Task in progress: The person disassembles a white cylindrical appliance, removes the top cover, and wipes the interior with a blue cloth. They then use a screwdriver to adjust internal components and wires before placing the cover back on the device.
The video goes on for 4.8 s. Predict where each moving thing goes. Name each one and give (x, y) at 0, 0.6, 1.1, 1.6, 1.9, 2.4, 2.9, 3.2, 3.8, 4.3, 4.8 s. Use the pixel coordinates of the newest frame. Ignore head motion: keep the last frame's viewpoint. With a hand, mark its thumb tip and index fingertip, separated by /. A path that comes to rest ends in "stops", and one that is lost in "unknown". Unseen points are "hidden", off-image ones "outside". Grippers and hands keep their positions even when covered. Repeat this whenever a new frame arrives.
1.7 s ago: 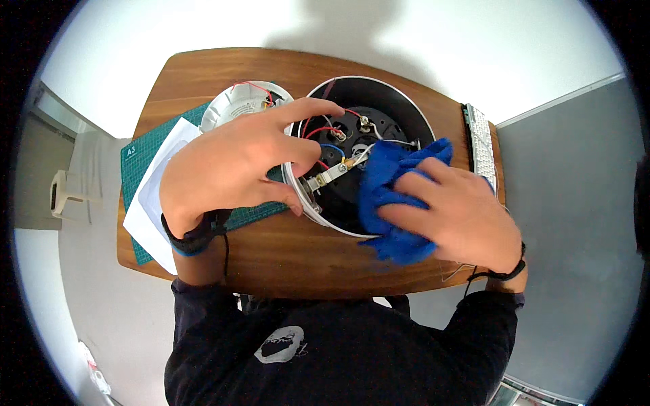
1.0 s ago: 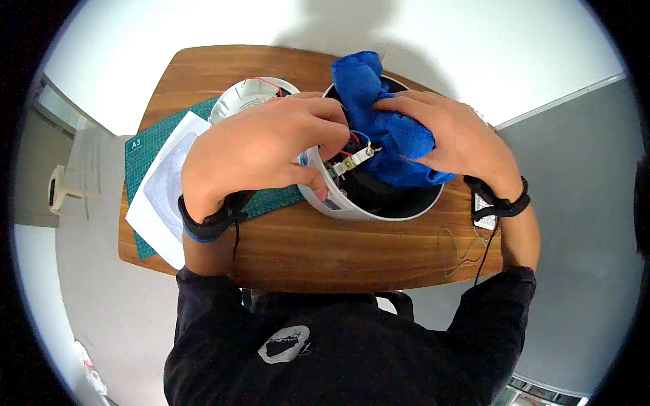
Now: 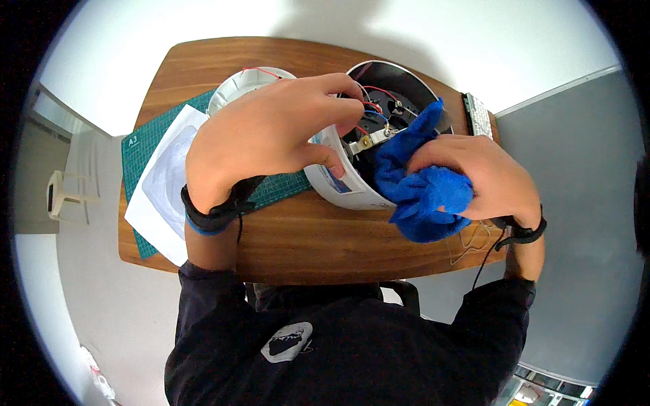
white cylindrical appliance body with black interior: (376, 137) (394, 142) (393, 143) (388, 142) (394, 140) (403, 149) (407, 144) (403, 138) (384, 167) (381, 192) (385, 191)
blue cloth: (420, 181) (426, 201) (469, 117) (482, 119) (476, 132) (436, 132) (458, 144) (451, 172) (494, 144) (445, 242) (443, 245)
left hand: (330, 163)/(336, 131) (362, 132)/(363, 98) (360, 119)/(368, 97) (335, 106)/(354, 81) (361, 176)/(381, 88) (385, 176)/(382, 85) (373, 180)/(379, 132) (378, 166)/(382, 123) (310, 189)/(297, 162) (290, 194)/(293, 185) (297, 207)/(294, 182)
right hand: (439, 204)/(416, 165) (434, 230)/(409, 191) (476, 108)/(476, 72) (494, 91)/(483, 80) (469, 146)/(479, 97) (405, 126)/(407, 86) (452, 151)/(453, 106) (463, 202)/(444, 148) (490, 192)/(472, 126) (449, 256)/(431, 249) (461, 264)/(448, 251)

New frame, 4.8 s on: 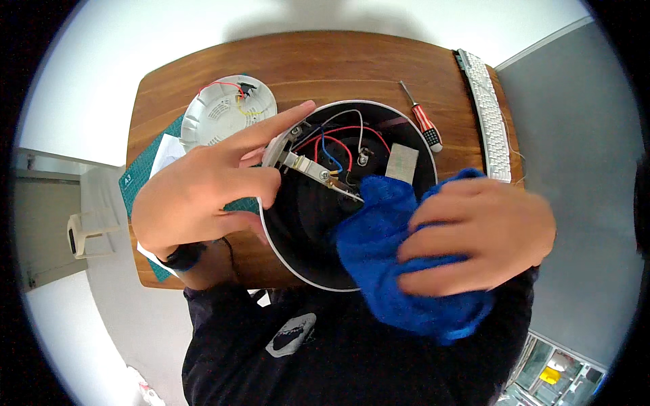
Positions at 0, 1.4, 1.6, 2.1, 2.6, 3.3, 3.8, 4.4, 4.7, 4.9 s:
white cylindrical appliance body with black interior: (348, 195) (340, 155) (324, 144) (324, 149) (315, 185) (311, 182) (315, 177) (324, 180) (324, 184) (325, 187)
blue cloth: (408, 259) (392, 83) stops
screwdriver with stars-and-stripes handle: (424, 124) (446, 77) (446, 87) (416, 127) (453, 113) (421, 183) (446, 132) (463, 186) (454, 198) (444, 212)
left hand: (258, 230)/(246, 210) (249, 203)/(264, 200) (256, 200)/(267, 162) (281, 204)/(256, 187) (251, 223)/(259, 171) (274, 243)/(304, 205) (294, 225)/(305, 195) (330, 237)/(337, 205) (317, 242)/(331, 212) (314, 244)/(332, 211)
right hand: (442, 272)/(422, 260) (444, 93)/(444, 78) (442, 103)/(437, 79) (431, 145)/(416, 108) (480, 126)/(497, 60) (426, 236)/(465, 127) (438, 149)/(477, 83) (455, 212)/(532, 130) (437, 231)/(505, 155) (424, 243)/(485, 188)

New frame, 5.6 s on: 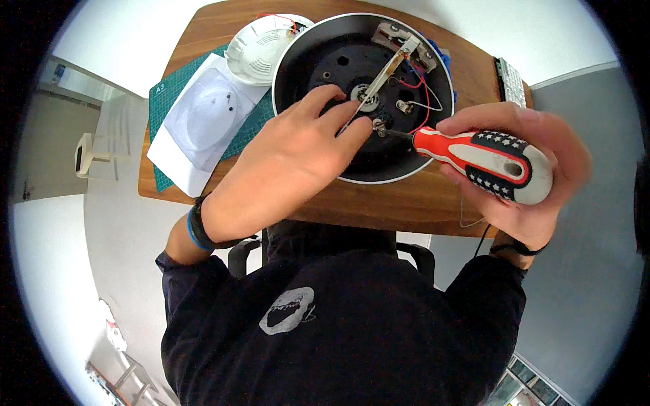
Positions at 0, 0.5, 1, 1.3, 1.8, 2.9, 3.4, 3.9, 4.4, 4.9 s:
white cylindrical appliance body with black interior: (363, 97) (371, 106) (376, 111) (380, 97) (386, 102) (387, 101) (386, 101) stops
screwdriver with stars-and-stripes handle: (457, 152) (448, 132) (461, 164) (447, 169) (450, 163) (445, 165) (454, 168) (456, 169) (455, 178) (465, 162)
left hand: (339, 148)/(363, 120) (348, 159)/(373, 127) (340, 166)/(382, 132) (346, 152)/(381, 120) (347, 152)/(386, 124) (350, 151)/(385, 122) (347, 149)/(389, 119) (354, 147)/(388, 119) (365, 151)/(391, 119) (366, 152)/(391, 119)
right hand: (452, 169)/(497, 94) (438, 167)/(477, 66) (462, 188)/(468, 155) (449, 181)/(440, 172) (441, 180)/(428, 127) (439, 193)/(448, 158) (443, 201)/(454, 155) (439, 207)/(459, 153) (453, 202)/(465, 180) (452, 189)/(497, 144)

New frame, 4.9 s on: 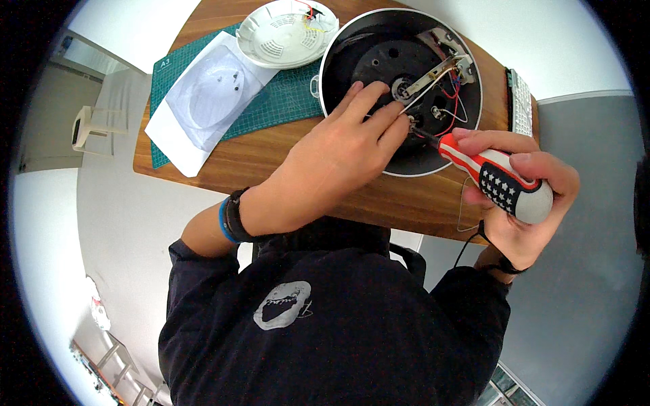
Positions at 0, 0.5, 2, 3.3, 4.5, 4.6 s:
screwdriver with stars-and-stripes handle: (477, 166) (476, 164) (474, 172) (472, 161) (497, 149) (498, 149)
left hand: (374, 146)/(402, 115) (373, 143)/(404, 113) (374, 144)/(404, 112) (375, 138)/(403, 107) (402, 164)/(411, 112) (402, 162)/(412, 112)
right hand: (460, 192)/(512, 153) (454, 189)/(523, 137) (482, 199)/(495, 173) (499, 208)/(499, 164) (508, 192)/(555, 144) (510, 196)/(555, 148)

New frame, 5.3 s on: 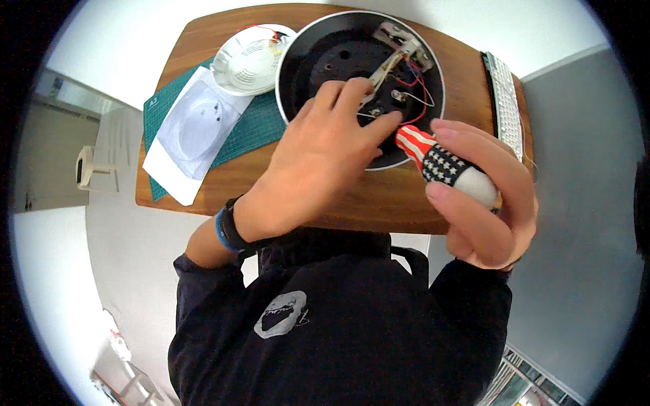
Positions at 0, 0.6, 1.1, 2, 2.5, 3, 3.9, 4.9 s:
screwdriver with stars-and-stripes handle: (429, 157) (417, 159) (439, 166) (452, 149) (455, 141) (459, 146) (462, 136) (462, 139)
right hand: (426, 197)/(428, 186) (415, 235)/(418, 217) (417, 217)/(446, 205) (441, 193)/(472, 182) (454, 183)/(480, 166) (449, 183)/(481, 140) (462, 168)/(483, 122) (474, 171)/(480, 135)

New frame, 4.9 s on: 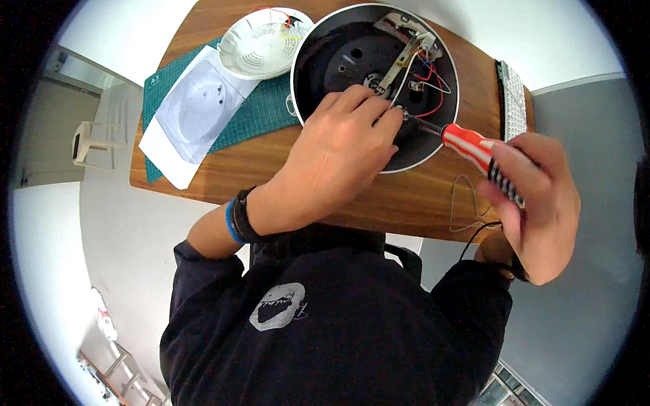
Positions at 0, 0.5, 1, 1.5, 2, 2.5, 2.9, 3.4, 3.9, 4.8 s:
screwdriver with stars-and-stripes handle: (475, 151) (479, 131) (481, 138) (481, 135) (475, 124) (487, 135) (481, 133) (471, 146) (480, 144) (475, 147)
left hand: (385, 150)/(397, 116) (386, 149)/(397, 117) (386, 151)/(396, 114) (387, 154)/(399, 115) (384, 150)/(398, 111) (384, 150)/(397, 113) (379, 150)/(397, 112) (380, 150)/(395, 110) (376, 134)/(393, 108) (368, 121)/(391, 107)
right hand: (483, 184)/(495, 152) (509, 164)/(503, 148) (507, 136)/(519, 123) (499, 146)/(506, 122) (494, 156)/(494, 126) (500, 140)/(517, 116) (490, 151)/(502, 111) (479, 174)/(481, 132) (485, 156)/(508, 136) (487, 165)/(501, 124)

